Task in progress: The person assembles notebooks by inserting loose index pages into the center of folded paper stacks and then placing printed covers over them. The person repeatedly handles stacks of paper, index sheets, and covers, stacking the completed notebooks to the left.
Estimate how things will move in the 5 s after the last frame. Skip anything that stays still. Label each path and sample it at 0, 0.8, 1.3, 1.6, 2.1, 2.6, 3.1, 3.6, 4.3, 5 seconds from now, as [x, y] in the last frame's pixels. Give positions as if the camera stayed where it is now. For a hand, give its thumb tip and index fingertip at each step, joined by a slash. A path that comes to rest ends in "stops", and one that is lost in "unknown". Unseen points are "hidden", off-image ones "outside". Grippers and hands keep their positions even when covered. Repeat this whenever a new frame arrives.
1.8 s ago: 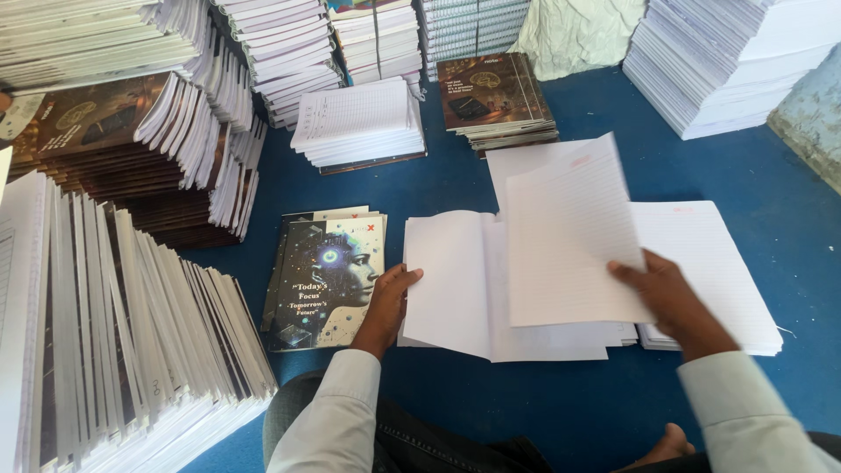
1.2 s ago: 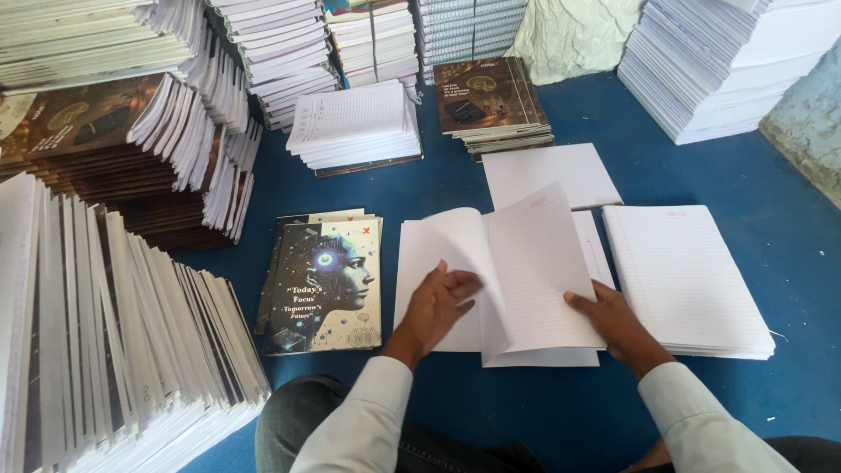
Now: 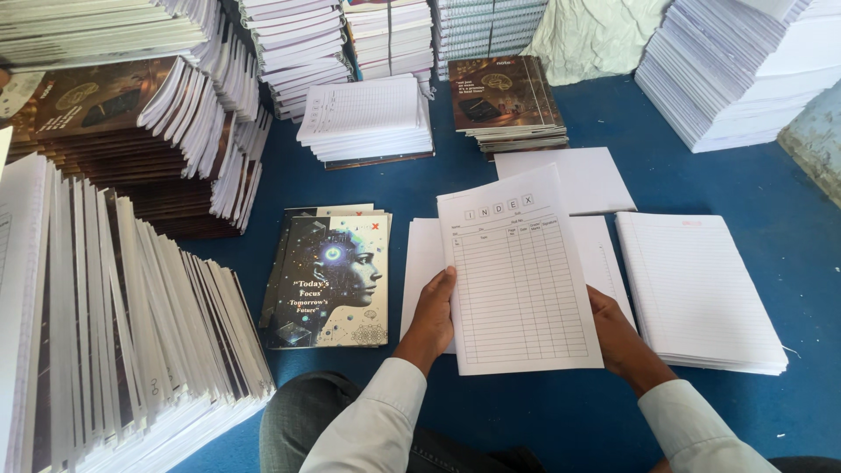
folded index sheet: [518, 276] [514, 277] [508, 278] [513, 271] [515, 283] [513, 291] [521, 294] [523, 290] [534, 289] [541, 291]
printed cover with futuristic face: [330, 279] [330, 279] [330, 279] [330, 279] [330, 279] [330, 279] [333, 280] [356, 273] [455, 280] [466, 289]
left hand: [454, 268]/[470, 269] [450, 266]/[465, 268] [466, 275]/[472, 273] [468, 269]/[476, 263] [471, 273]/[478, 268] [441, 269]/[445, 271] [383, 308]/[360, 291] [396, 277]/[391, 287] [495, 295]/[486, 299] [467, 294]/[432, 272]
right hand: [558, 304]/[549, 291] [555, 309]/[548, 295] [550, 312]/[542, 298] [566, 290]/[553, 288] [583, 279]/[554, 286] [549, 313]/[545, 297] [553, 312]/[549, 297] [555, 309]/[552, 294] [551, 311]/[552, 296] [544, 312]/[541, 300]

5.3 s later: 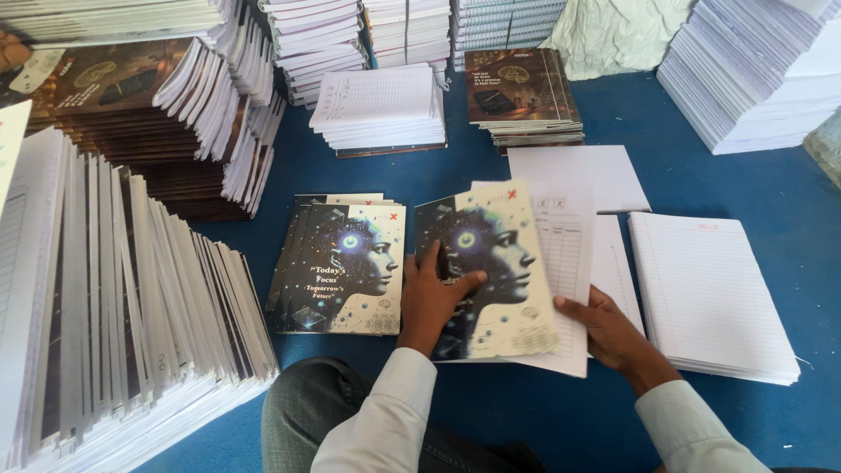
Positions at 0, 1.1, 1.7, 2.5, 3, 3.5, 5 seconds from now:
printed cover with futuristic face: [484, 273] [523, 279] [522, 277] [520, 281] [503, 261] [488, 248] outside
left hand: [483, 275]/[433, 244] [453, 252]/[472, 258] [450, 249]/[470, 256] [467, 263]/[473, 258] [450, 248]/[457, 246] [421, 228]/[438, 235] [367, 267]/[379, 272]
right hand: [559, 300]/[552, 287] [572, 305]/[556, 292] [572, 308]/[556, 296] [564, 312]/[551, 300] [583, 274]/[572, 276] [548, 297]/[539, 276] outside

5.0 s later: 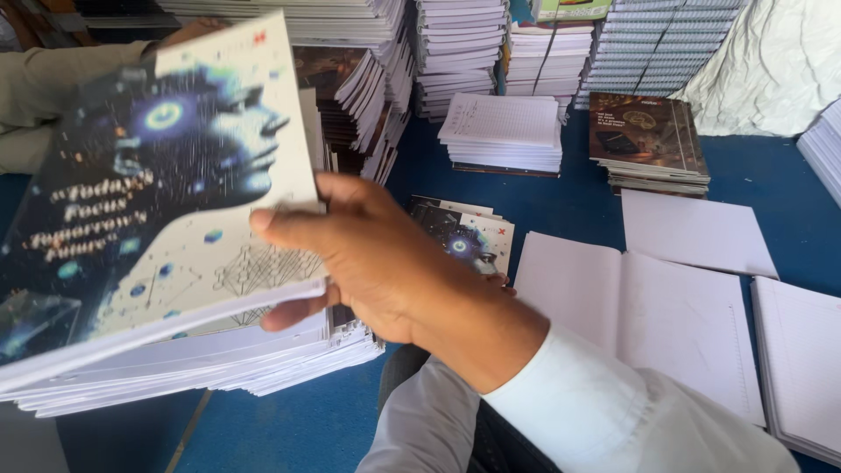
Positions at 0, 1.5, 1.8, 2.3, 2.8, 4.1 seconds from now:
printed cover with futuristic face: [158, 197] [390, 138] [390, 138] [390, 138] [390, 138] hidden
folded index sheet: [622, 322] [641, 315] [647, 313] stops
folded bundle of ruled pages: [808, 361] [808, 361] [808, 361] [808, 361] [808, 361] outside
left hand: [503, 269]/[512, 276] [540, 331]/[521, 310] [537, 334]/[527, 307] [536, 322]/[517, 305] [548, 327]/[518, 303] [548, 315]/[529, 294]
right hand: [263, 224]/[251, 220] [587, 361]/[603, 328] [585, 383]/[601, 345] [596, 383]/[602, 351] [625, 356]/[631, 338] [803, 382]/[826, 376]

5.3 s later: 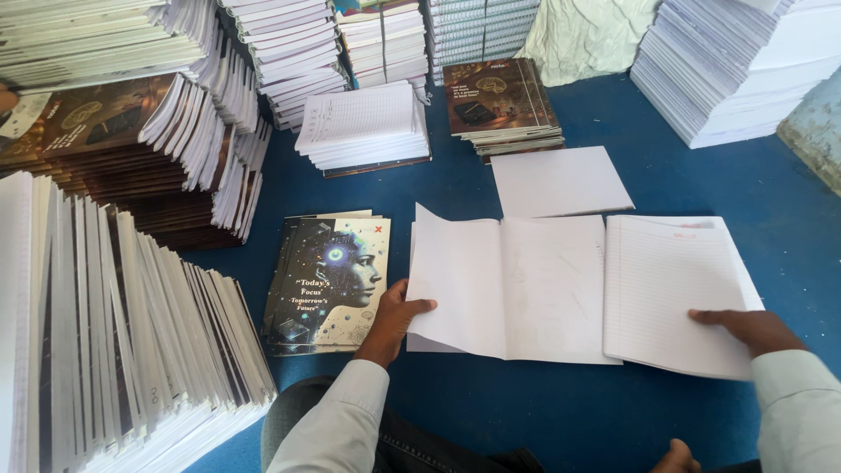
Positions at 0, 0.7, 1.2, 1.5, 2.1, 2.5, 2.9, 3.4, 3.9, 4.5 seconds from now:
folded index sheet: [505, 288] [495, 289] [484, 278] [526, 287] [529, 293] [526, 283] stops
folded bundle of ruled pages: [678, 294] [614, 247] [558, 272] [589, 278] hidden hidden hidden hidden hidden hidden
left hand: [433, 303]/[424, 285] [428, 294]/[432, 281] [485, 291]/[489, 281] [488, 292]/[494, 294] [474, 294]/[477, 296] [460, 279]/[477, 282] [456, 277]/[474, 277] [464, 279]/[476, 280] [478, 282]/[484, 275] [475, 285]/[482, 278]
right hand: [690, 316]/[731, 326] [651, 272]/[657, 259] [588, 294]/[598, 279] [580, 302]/[587, 286] [569, 303]/[568, 283] [565, 302]/[564, 276] [565, 302]/[562, 280] [564, 302]/[560, 281] [568, 285]/[556, 282] [586, 264]/[559, 273]

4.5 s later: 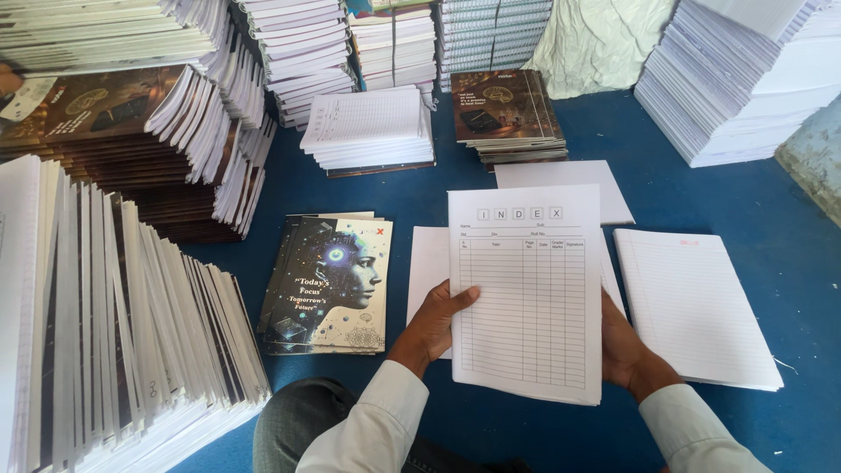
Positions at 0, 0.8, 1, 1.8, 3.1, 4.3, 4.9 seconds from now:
folded index sheet: [526, 290] [528, 290] [528, 291] [525, 296] [568, 268] hidden hidden
printed cover with futuristic face: [331, 282] [334, 282] [334, 282] [394, 277] [488, 280] [507, 274] [510, 276]
left hand: [480, 290]/[486, 283] [401, 291]/[364, 271] [388, 313]/[357, 292] [444, 282]/[429, 289] [441, 266]/[417, 254] [430, 251]/[449, 245] [437, 254]/[455, 245]
right hand: [592, 275]/[563, 282] [563, 307]/[562, 291] [564, 308]/[562, 292] [556, 310]/[557, 296] [561, 299]/[552, 284] [562, 304]/[552, 275] [564, 306]/[552, 296]

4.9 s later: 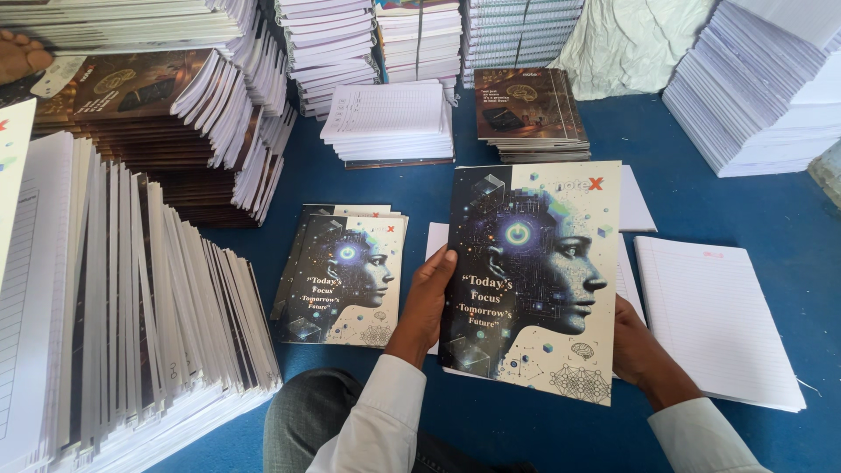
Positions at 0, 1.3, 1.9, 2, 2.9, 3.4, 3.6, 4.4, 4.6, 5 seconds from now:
printed cover with futuristic face: [530, 279] [529, 270] [532, 274] [531, 273] [526, 277] [494, 274] [484, 272] outside outside outside
left hand: [455, 252]/[472, 245] [449, 246]/[466, 235] [454, 249]/[470, 241] [454, 248]/[472, 242] [470, 263]/[468, 251] [439, 251]/[442, 240] [398, 242]/[417, 240] [362, 266]/[372, 271] [369, 260]/[382, 264] [364, 262]/[381, 267]
right hand: [580, 312]/[568, 302] [582, 308]/[576, 273] [581, 307]/[570, 291] [579, 308]/[569, 293] [569, 303]/[567, 273] [557, 295]/[551, 275] [544, 293]/[542, 265] [68, 140]/[67, 91] outside outside/[3, 229]

